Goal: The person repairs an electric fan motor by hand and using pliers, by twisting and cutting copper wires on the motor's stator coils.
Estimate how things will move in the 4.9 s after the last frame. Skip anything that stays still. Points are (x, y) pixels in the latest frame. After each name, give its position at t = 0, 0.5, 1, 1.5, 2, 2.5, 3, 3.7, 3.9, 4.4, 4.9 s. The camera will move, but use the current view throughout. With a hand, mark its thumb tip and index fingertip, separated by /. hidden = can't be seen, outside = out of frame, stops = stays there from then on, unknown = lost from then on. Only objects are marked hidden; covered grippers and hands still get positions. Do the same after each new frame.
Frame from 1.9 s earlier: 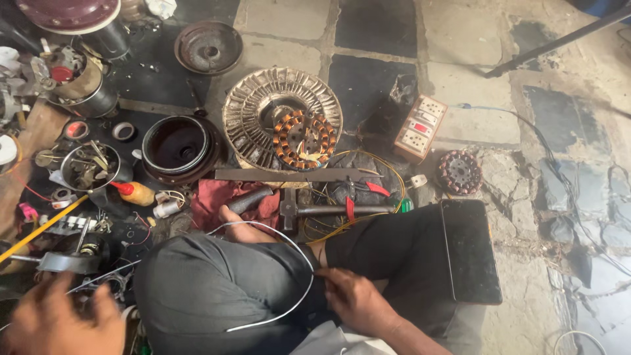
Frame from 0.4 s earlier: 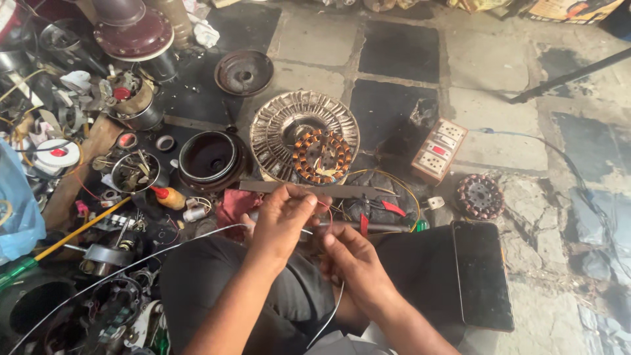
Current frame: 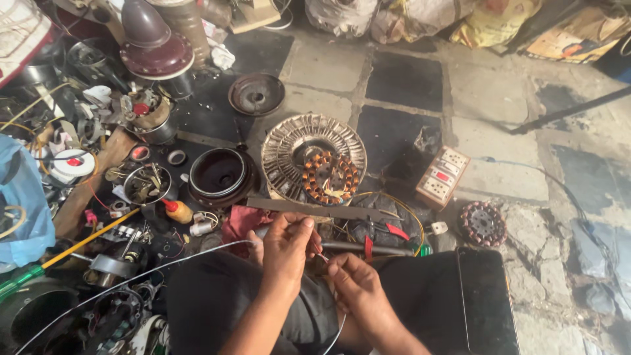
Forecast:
red-handled cutting pliers: (381, 233) (381, 233) (381, 233) (381, 233) (380, 226) (385, 220) (346, 241) (346, 243) (344, 243) (348, 243) (352, 244)
thin copper wire strand: (320, 256) (296, 229) (336, 244) (338, 244) (315, 212) (318, 202) (334, 219) stops
left hand: (310, 220)/(309, 220) (232, 189)/(233, 192) (322, 250)/(324, 246) (325, 243)/(329, 235) (304, 218)/(307, 216) (307, 209)/(307, 208) (328, 223)/(328, 217) (327, 225)/(330, 220) stops
right hand: (333, 267)/(330, 271) (362, 260)/(359, 261) (348, 259)/(346, 250) (347, 254)/(348, 244) (356, 240)/(393, 215) (373, 225)/(405, 225) (334, 250)/(343, 228) (337, 251)/(358, 222) (335, 252)/(356, 221) (338, 252)/(358, 234) (344, 255)/(359, 242)

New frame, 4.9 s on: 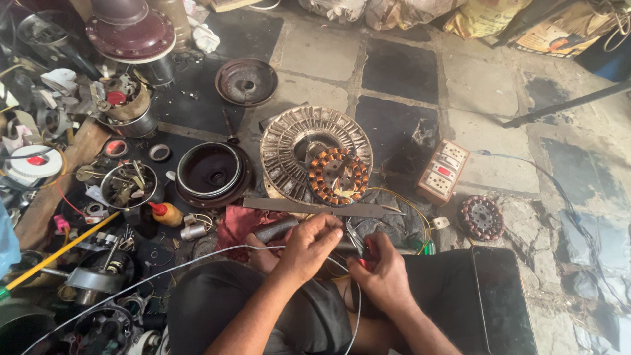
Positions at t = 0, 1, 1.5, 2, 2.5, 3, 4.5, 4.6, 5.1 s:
red-handled cutting pliers: (361, 250) (375, 305) stops
left hand: (338, 233)/(339, 229) (318, 160)/(315, 156) (317, 169)/(316, 165) (320, 175)/(317, 171) (335, 179)/(331, 177) stops
right hand: (353, 262)/(366, 247) (353, 185)/(354, 181) (349, 174)/(346, 178) (353, 177)/(353, 179) (349, 178)/(346, 182) (352, 177)/(353, 181) (357, 171)/(350, 179) (358, 173)/(351, 180) (346, 175)/(350, 169)

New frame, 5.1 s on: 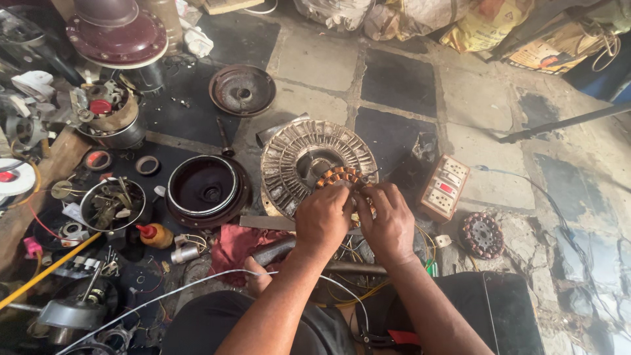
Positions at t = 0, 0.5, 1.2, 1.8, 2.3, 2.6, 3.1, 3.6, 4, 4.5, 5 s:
left hand: (349, 198)/(346, 197) (348, 197)/(346, 196) (343, 198)/(346, 193) (345, 201)/(345, 196) (352, 200)/(350, 197) (356, 204)/(350, 200) (352, 206)/(347, 202) (352, 206)/(349, 206) (355, 207)/(348, 207) (325, 189)/(325, 187) (351, 208)/(340, 204)

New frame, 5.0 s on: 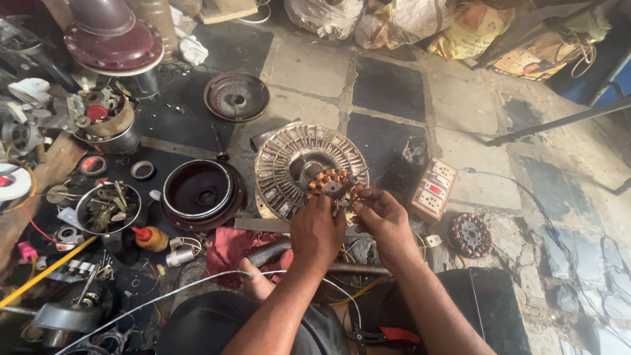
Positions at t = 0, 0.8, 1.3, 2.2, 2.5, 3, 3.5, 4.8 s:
left hand: (342, 211)/(331, 207) (341, 212)/(340, 204) (342, 215)/(332, 202) (311, 199)/(310, 184) (317, 198)/(314, 190) (319, 198)/(314, 186) (321, 202)/(313, 193) (315, 184)/(303, 170)
right hand: (358, 205)/(359, 195) (361, 204)/(365, 192) (350, 206)/(359, 186) (355, 192)/(361, 182) (354, 206)/(359, 190) (339, 202)/(338, 202) (340, 203)/(338, 201) (363, 208)/(353, 193)

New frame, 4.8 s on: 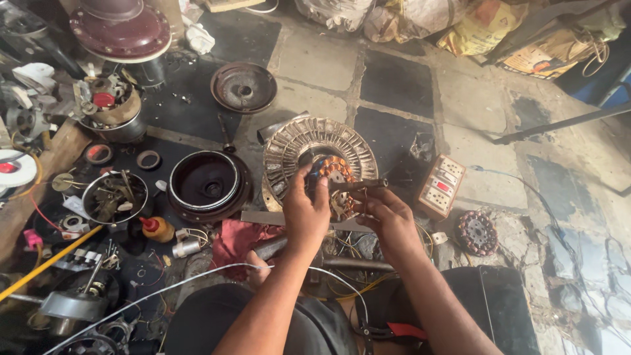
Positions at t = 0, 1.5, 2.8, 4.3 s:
left hand: (325, 179)/(314, 165) (343, 191)/(338, 186) (341, 189)/(337, 186) (340, 196)/(338, 191)
right hand: (372, 204)/(363, 190) (347, 194)/(348, 188) (351, 194)/(352, 191) (355, 197)/(357, 188)

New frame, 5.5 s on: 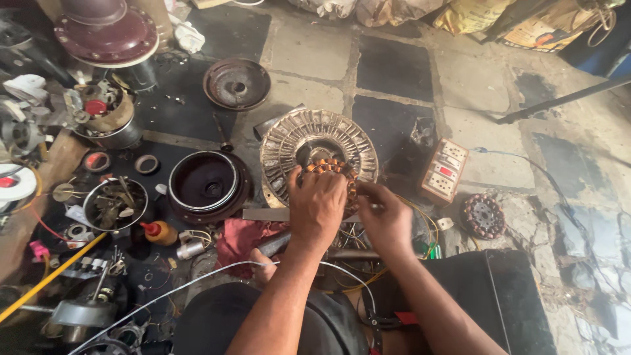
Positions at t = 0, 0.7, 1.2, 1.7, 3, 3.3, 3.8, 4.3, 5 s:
left hand: (342, 183)/(340, 181) (343, 178)/(336, 178) (335, 173)/(332, 175) (345, 189)/(337, 187) (313, 177)/(311, 171) (317, 178)/(313, 174) (337, 199)/(327, 197) (331, 199)/(328, 192) (332, 194)/(325, 191)
right hand: (362, 197)/(360, 183) (352, 200)/(354, 194) (356, 160)/(360, 155) (354, 217)/(356, 208) (363, 231)/(359, 223) (366, 227)/(361, 217) (343, 204)/(349, 187) (338, 206)/(334, 191) (347, 193)/(348, 183)

